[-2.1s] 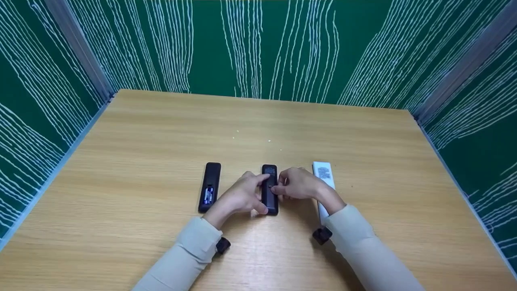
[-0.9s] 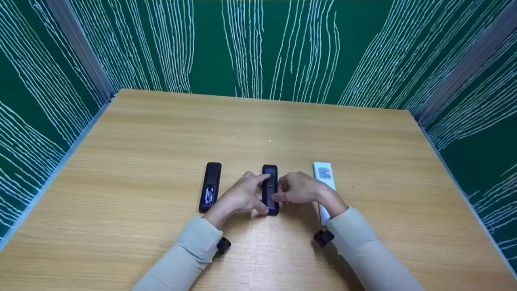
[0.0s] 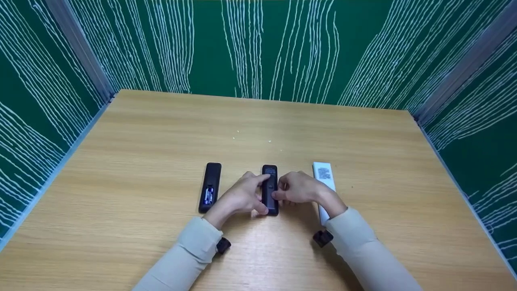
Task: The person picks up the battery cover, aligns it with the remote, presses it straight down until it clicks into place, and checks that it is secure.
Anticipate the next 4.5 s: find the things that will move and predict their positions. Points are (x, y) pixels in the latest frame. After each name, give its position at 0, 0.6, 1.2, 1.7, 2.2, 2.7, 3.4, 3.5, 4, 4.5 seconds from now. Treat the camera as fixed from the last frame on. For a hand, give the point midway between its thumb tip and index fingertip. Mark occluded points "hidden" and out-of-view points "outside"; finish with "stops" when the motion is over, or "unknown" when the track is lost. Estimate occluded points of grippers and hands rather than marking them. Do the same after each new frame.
left hand: (277, 192) (277, 192) (272, 181) (245, 173) (223, 173) (222, 181) (219, 187) (219, 188) (217, 192) (217, 192)
right hand: (287, 195) (287, 199) (286, 191) (276, 185) (264, 178) (254, 180) (247, 184) (246, 185) (246, 188) (246, 191)

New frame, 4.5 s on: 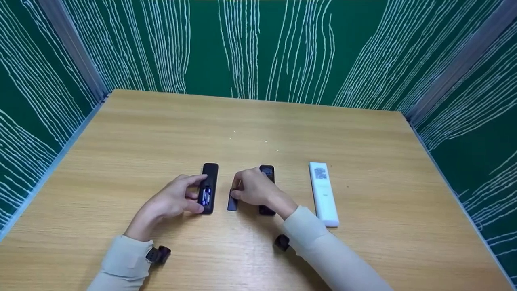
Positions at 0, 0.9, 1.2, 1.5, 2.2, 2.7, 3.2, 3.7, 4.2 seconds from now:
small black battery cover: (233, 200) (229, 197) (227, 193) (222, 190) (209, 190) (207, 193) stops
right hand: (243, 191) (240, 188) (238, 183) (234, 179) (222, 177) (218, 180) stops

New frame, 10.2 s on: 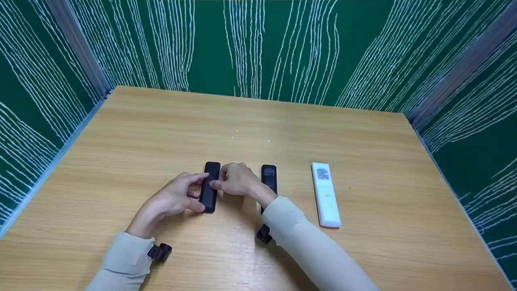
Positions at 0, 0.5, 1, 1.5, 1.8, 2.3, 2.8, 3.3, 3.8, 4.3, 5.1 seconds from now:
right hand: (227, 183) (227, 186) (225, 192) (225, 196) (225, 195) (226, 188) (227, 186) (226, 190) (225, 194) (224, 196) (226, 191)

